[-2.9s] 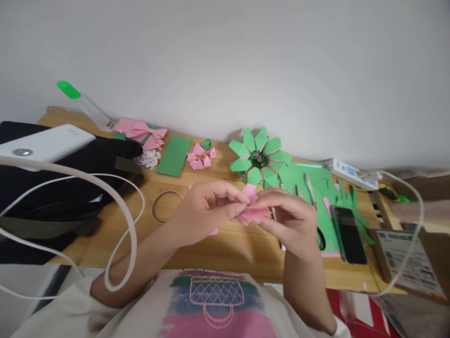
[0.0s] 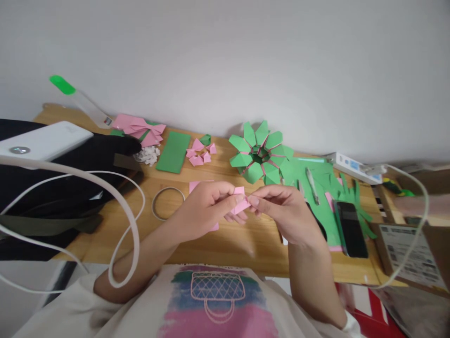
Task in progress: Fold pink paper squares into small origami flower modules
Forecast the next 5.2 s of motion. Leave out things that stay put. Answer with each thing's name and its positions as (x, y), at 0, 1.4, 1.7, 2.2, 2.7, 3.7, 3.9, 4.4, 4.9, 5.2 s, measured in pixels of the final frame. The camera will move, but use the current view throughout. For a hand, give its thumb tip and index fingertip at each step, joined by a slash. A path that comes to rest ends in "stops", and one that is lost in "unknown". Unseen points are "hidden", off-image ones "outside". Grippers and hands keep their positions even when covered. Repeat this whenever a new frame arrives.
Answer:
small folded pink origami module: (240, 202) (245, 206) (244, 208) (245, 210) (237, 202) (208, 160) (203, 152) hidden hidden hidden
pink paper sheet: (195, 187) (195, 187) (195, 187) (195, 187) (195, 187) (195, 187) (195, 187) (187, 208) (197, 208) (197, 212)
left hand: (245, 196)/(243, 212) (244, 204)/(247, 205) (243, 203)/(247, 207) (246, 202)/(247, 206) (238, 197)/(240, 204) (184, 182)/(187, 179) (182, 187)/(187, 184) (189, 207)/(193, 193) (196, 233)/(197, 194) (191, 228)/(198, 198)
right hand: (248, 201)/(249, 202) (255, 202)/(255, 211) (255, 205)/(255, 213) (255, 206)/(255, 214) (244, 199)/(242, 206) (208, 159)/(207, 163) (198, 150)/(203, 146) (198, 210)/(201, 185) (200, 229)/(204, 198) (201, 223)/(204, 198)

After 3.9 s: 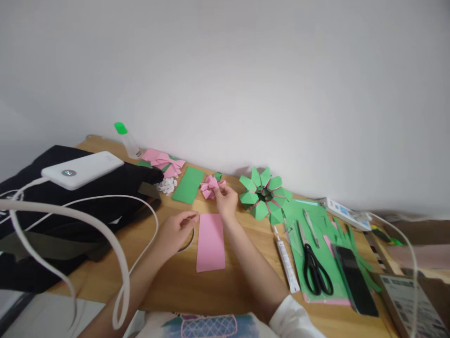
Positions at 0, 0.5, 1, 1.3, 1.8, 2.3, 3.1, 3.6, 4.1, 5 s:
pink paper sheet: (211, 241) (209, 239) (212, 239) (211, 241) (213, 242) (219, 243) (248, 287) (253, 269) (250, 275) (247, 276)
left hand: (197, 218)/(199, 215) (199, 240)/(203, 225) (201, 270)/(205, 227) (196, 264)/(205, 230) (202, 248)/(205, 235) (210, 232)/(206, 216) (244, 265)/(241, 256) (248, 263)/(238, 245) (247, 270)/(238, 254) (248, 272)/(238, 257)
right hand: (211, 184)/(214, 182) (207, 243)/(211, 217) (206, 265)/(211, 231) (207, 258)/(211, 231) (214, 237)/(218, 222) (223, 240)/(223, 249) (253, 249)/(242, 247) (256, 260)/(251, 264) (256, 264)/(254, 263) (256, 265)/(256, 273)

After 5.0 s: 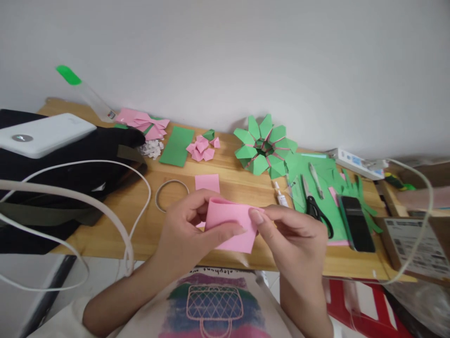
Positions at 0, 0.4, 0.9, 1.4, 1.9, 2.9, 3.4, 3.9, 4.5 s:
pink paper sheet: (231, 225) (232, 228) (226, 228) (229, 228) (234, 225) (270, 205) (270, 197) (268, 195) (265, 200)
left hand: (240, 223)/(228, 209) (225, 206)/(225, 208) (230, 208)/(230, 216) (233, 207)/(233, 218) (236, 205)/(234, 215) (246, 175)/(251, 165) (252, 171)/(257, 164) (255, 170)/(258, 163) (253, 171)/(257, 167)
right hand: (250, 215)/(249, 223) (248, 213)/(249, 228) (241, 210)/(239, 221) (244, 211)/(242, 223) (250, 210)/(247, 223) (281, 196)/(274, 201) (283, 192)/(274, 195) (282, 191)/(274, 193) (281, 196)/(276, 199)

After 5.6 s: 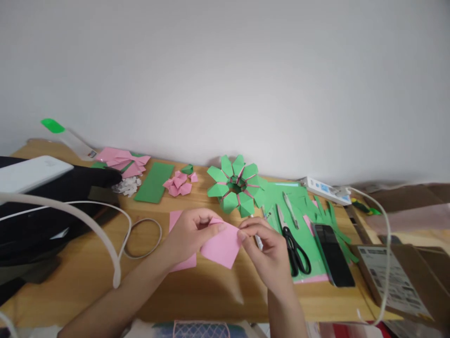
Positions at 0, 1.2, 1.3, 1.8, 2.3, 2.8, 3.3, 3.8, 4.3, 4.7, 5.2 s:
pink paper sheet: (222, 244) (232, 238) (241, 230) (247, 247) (239, 246) (244, 240) (250, 235) (268, 224) (262, 202) (258, 190) (244, 187)
left hand: (226, 224)/(223, 229) (217, 208)/(218, 212) (215, 206)/(217, 209) (221, 217)/(227, 197) (223, 217)/(230, 199) stops
right hand: (240, 233)/(238, 242) (247, 225)/(245, 230) (253, 219)/(252, 223) (257, 230)/(258, 238) (246, 233)/(250, 242) (253, 227)/(256, 236) (258, 222)/(262, 231) (270, 208)/(275, 213) (265, 188)/(270, 192) (261, 177)/(265, 183) (246, 174)/(252, 179)

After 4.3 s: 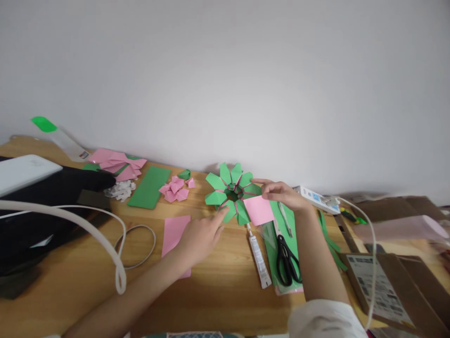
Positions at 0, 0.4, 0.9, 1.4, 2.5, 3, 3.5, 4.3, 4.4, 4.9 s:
pink paper sheet: (259, 210) (256, 199) (242, 195) (236, 205) (217, 248) (216, 257) (217, 257) (224, 244) (225, 244) (219, 266)
left hand: (218, 226)/(227, 207) (218, 226)/(226, 208) (217, 227)/(227, 209) (217, 228)/(225, 212) (212, 224)/(217, 225) (209, 237)/(212, 237) (210, 234)/(211, 236) (215, 227)/(213, 230) (214, 226)/(214, 230) (213, 239)/(219, 252)
right hand: (262, 196)/(267, 200) (258, 186)/(262, 191) (245, 183)/(249, 188) (235, 191)/(240, 195) (235, 231)/(234, 241) (236, 243)/(235, 249) (237, 241)/(237, 251) (247, 239)/(243, 248) (247, 241)/(243, 250) (227, 242)/(223, 242)

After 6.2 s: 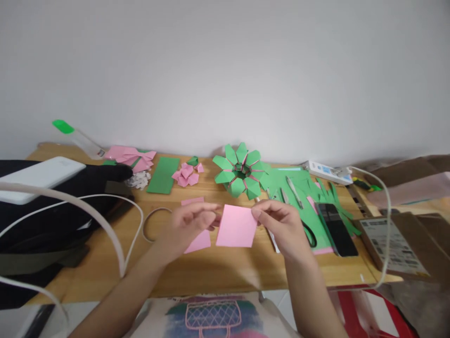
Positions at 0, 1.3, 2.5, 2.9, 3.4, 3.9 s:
pink paper sheet: (237, 226) (226, 244) (233, 250) (231, 242) stops
left hand: (216, 218)/(218, 215) (226, 252)/(221, 244) (219, 245)/(225, 244) (214, 246)/(227, 240) (216, 282)/(224, 262) (216, 281)/(224, 256)
right hand: (255, 210)/(255, 216) (224, 254)/(226, 235) (243, 259)/(235, 255) (240, 267)/(236, 266) (237, 254)/(240, 264) (236, 252)/(243, 264)

